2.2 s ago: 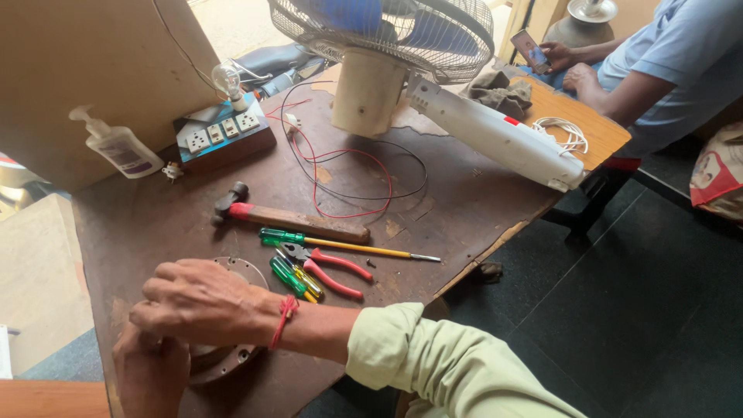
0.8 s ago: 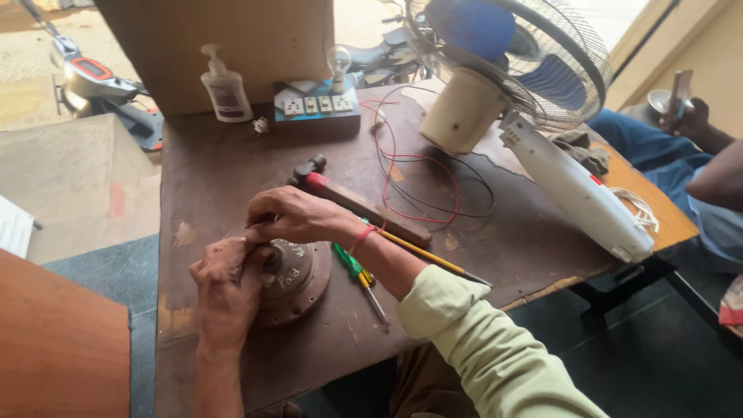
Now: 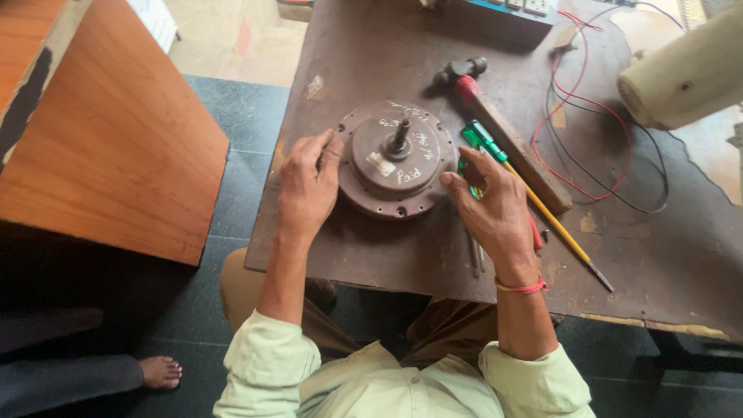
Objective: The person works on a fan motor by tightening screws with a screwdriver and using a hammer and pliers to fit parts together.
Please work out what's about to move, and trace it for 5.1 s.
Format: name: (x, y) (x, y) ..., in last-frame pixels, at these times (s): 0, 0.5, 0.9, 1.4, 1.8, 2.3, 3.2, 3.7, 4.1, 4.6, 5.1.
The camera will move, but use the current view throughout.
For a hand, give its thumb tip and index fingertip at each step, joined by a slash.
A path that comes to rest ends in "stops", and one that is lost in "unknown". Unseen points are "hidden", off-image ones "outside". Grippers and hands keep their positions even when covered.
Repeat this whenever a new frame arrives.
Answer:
round brown fan motor: (395, 160) (402, 164) (402, 162) (391, 161) (401, 158) (398, 178) (383, 165) (383, 171) (391, 180) (394, 179) (406, 211)
short green-handled screwdriver: (474, 215) (474, 215) (474, 215) (474, 215) (474, 215) (474, 215) (532, 224) (494, 239) (489, 252) (479, 250) (480, 300)
left hand: (339, 140)/(330, 130) (349, 139)/(338, 137) (350, 146)/(337, 140) (418, 135)/(397, 126) (417, 134)/(411, 121) (422, 158)/(411, 141) (397, 114)/(390, 128) (398, 122)/(392, 130) (407, 141)/(395, 146) (416, 157)/(406, 149) (430, 199)/(431, 191)
right hand: (444, 175)/(462, 149) (442, 181)/(453, 153) (446, 183)/(457, 157) (545, 180)/(553, 167) (547, 234)/(545, 219) (487, 227)/(484, 209) (519, 229)/(532, 217) (504, 253)/(494, 228) (499, 263)/(485, 237) (492, 270)/(480, 249) (476, 322)/(475, 286)

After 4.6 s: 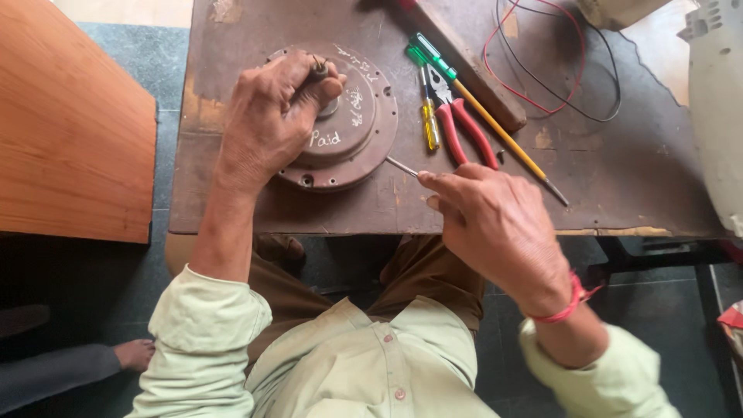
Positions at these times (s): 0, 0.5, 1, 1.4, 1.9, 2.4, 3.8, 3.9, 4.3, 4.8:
round brown fan motor: (331, 118) (348, 153) (363, 161) (356, 155) (352, 166) (358, 162) (351, 158) (351, 158) (351, 158) (345, 163)
short green-handled screwdriver: (427, 180) (432, 239) (442, 258) (432, 239) (443, 229) (464, 222) (474, 217) (482, 212) (509, 184) (520, 169)
long yellow-shaft screwdriver with green handle: (490, 120) (490, 120) (490, 120) (490, 120) (490, 120) (490, 120) (304, 45) (96, 196) (86, 262) (138, 228)
left hand: (342, 79)/(331, 73) (363, 127)/(365, 119) (372, 141)/(386, 119) (362, 125)/(375, 108) (379, 136)/(379, 119) (385, 135)/(370, 83) (260, 126)/(277, 76) (117, 204)/(120, 168) (121, 246)/(141, 226) (163, 219)/(170, 218)
right hand: (444, 201)/(428, 180) (432, 259)/(427, 221) (442, 271)/(442, 237) (441, 264)/(449, 228) (470, 249)/(468, 224) (473, 232)/(479, 207) (473, 241)/(474, 211) (477, 235)/(476, 206) (480, 207)/(473, 184) (487, 193)/(479, 173)

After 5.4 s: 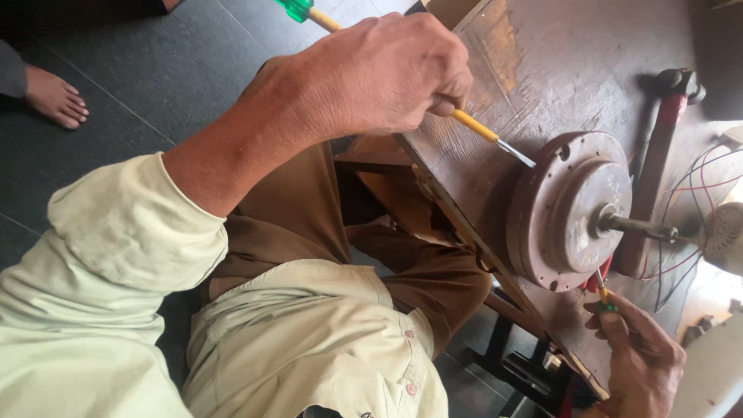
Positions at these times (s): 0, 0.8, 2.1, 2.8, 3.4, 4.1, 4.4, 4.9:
round brown fan motor: (571, 211) (573, 217) (607, 212) (604, 212) (626, 209) (625, 223) (650, 245) (633, 239)
short green-handled screwdriver: (606, 302) (599, 299) (564, 338) (564, 336) (557, 333) (554, 343) (630, 388) (622, 364)
long yellow-shaft screwdriver with green handle: (401, 70) (409, 75) (389, 206) (391, 196) (429, 163) (438, 223) (476, 163) (530, 116)
left hand: (441, 100)/(441, 101) (450, 112)/(449, 109) (446, 221)/(460, 208) (460, 206)/(466, 196) (479, 175)/(501, 161) (478, 212)/(499, 198) (510, 169)/(533, 164) (553, 125)/(570, 119)
right hand: (605, 315)/(611, 296) (598, 307)/(603, 291) (559, 341)/(569, 324) (558, 348)/(572, 328) (544, 347)/(572, 325) (531, 344)/(570, 327) (605, 403)/(645, 380) (603, 378)/(637, 359)

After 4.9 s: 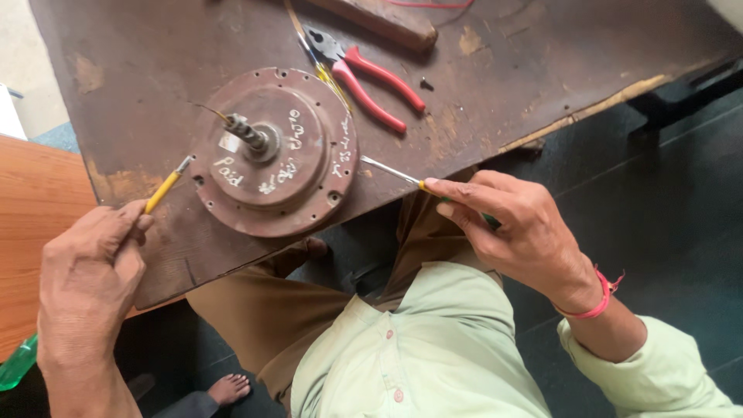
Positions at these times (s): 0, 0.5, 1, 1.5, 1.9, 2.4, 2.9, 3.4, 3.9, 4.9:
round brown fan motor: (274, 152) (264, 152) (268, 140) (270, 136) (266, 133) (265, 127) (266, 150) (264, 144) (247, 163) (230, 161)
short green-handled screwdriver: (432, 190) (414, 209) (408, 218) (410, 214) (407, 206) (398, 173) (435, 168) (454, 144) (436, 155) (432, 154)
long yellow-shaft screwdriver with green handle: (99, 269) (109, 258) (113, 259) (109, 297) (105, 302) (101, 317) (110, 279) (109, 269) (72, 272) outside
left hand: (136, 224)/(143, 198) (135, 218)/(143, 203) (142, 215)/(149, 201) (150, 241)/(153, 232) (149, 252)/(150, 232) (149, 269)/(156, 237) (167, 256)/(162, 237) (162, 261)/(122, 255) (32, 275)/(25, 277) outside
right hand: (445, 214)/(425, 177) (431, 233)/(412, 196) (424, 241)/(405, 205) (420, 230)/(407, 198) (416, 227)/(402, 194) (412, 202)/(398, 171) (446, 181)/(431, 155) (462, 165)/(466, 142) (449, 166)/(445, 147) (438, 163)/(438, 135)

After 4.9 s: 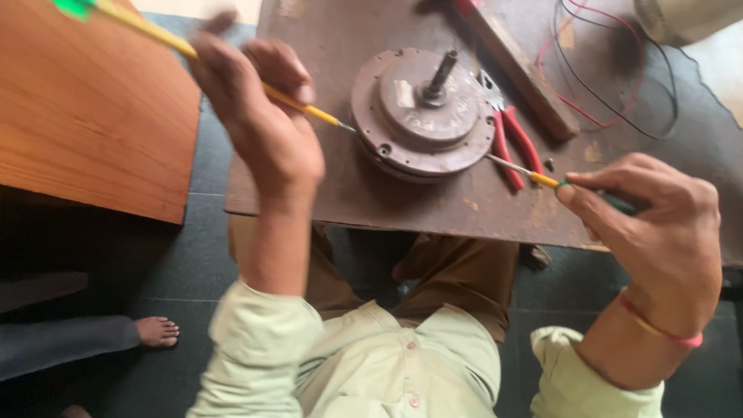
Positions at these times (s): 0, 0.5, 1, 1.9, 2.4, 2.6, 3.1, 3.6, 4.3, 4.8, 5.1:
round brown fan motor: (423, 114) (399, 121) (405, 120) (393, 117) (403, 112) (414, 110) (409, 123) (415, 101) (406, 108) (417, 109) (418, 108)
short green-handled screwdriver: (560, 186) (559, 210) (539, 209) (519, 218) (514, 224) (519, 226) (575, 183) (551, 189) (540, 176) (556, 178) (499, 164)
long yellow-shaft screwdriver with green handle: (203, 58) (171, 53) (197, 30) (186, 10) (172, 29) (197, 45) (166, 67) (174, 99) (206, 125) (199, 124) (203, 93)
left hand: (212, 45)/(242, 33) (216, 49)/(235, 46) (199, 21)/(230, 21) (191, 3)/outside (196, 16)/(226, 15) (249, 36)/(257, 30) (239, 64)/(249, 59) (238, 83)/(244, 83) (248, 109)/(249, 111) (260, 110)/(253, 109) (288, 101)/(285, 98)
right hand: (563, 194)/(573, 173) (577, 219)/(580, 214) (553, 225)/(560, 218) (534, 239)/(539, 231) (528, 238)/(533, 237) (534, 236)/(548, 230) (623, 192)/(647, 182) (599, 191)/(615, 187) (581, 188)/(597, 186) (585, 167)/(624, 180) (508, 140)/(553, 127)

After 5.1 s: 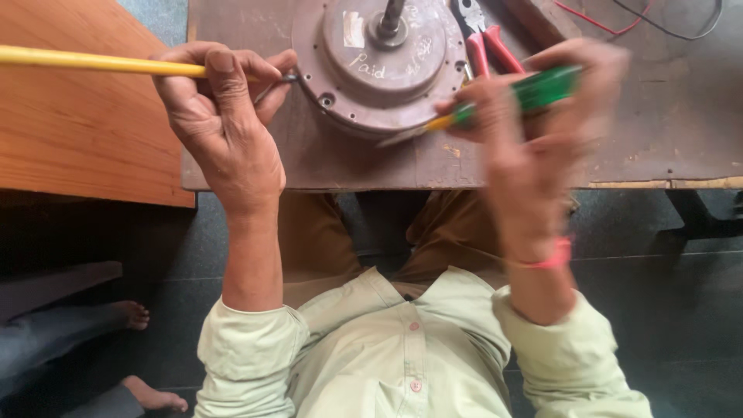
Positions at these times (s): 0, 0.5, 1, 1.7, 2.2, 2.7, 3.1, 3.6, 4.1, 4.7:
round brown fan motor: (380, 56) (361, 60) (357, 77) (366, 76) (373, 71) (378, 68) (382, 67) (385, 58) (377, 57) (365, 63)
short green-handled screwdriver: (476, 110) (531, 156) (520, 174) (535, 135) (544, 139) (533, 157) (533, 159) (521, 161) (475, 200) (504, 175)
long yellow-shaft screwdriver with green handle: (122, 65) (151, 58) (203, 87) (189, 110) (195, 116) (196, 117) (188, 117) (177, 131) (130, 113) (142, 76)
left hand: (223, 64)/(225, 62) (235, 61)/(238, 67) (215, 74)/(221, 72) (201, 96)/(204, 97) (193, 104)/(202, 107) (194, 100)/(204, 106) (204, 98)/(211, 104) (213, 101)/(216, 109) (200, 78)/(201, 76) (204, 82)/(224, 70)
right hand: (484, 80)/(536, 56) (561, 142)/(616, 155) (539, 185)/(588, 198) (564, 147)/(602, 156) (573, 149)/(608, 156) (558, 170)/(598, 175) (547, 163)/(589, 172) (543, 151)/(589, 160) (467, 226)/(507, 224) (505, 198)/(513, 163)

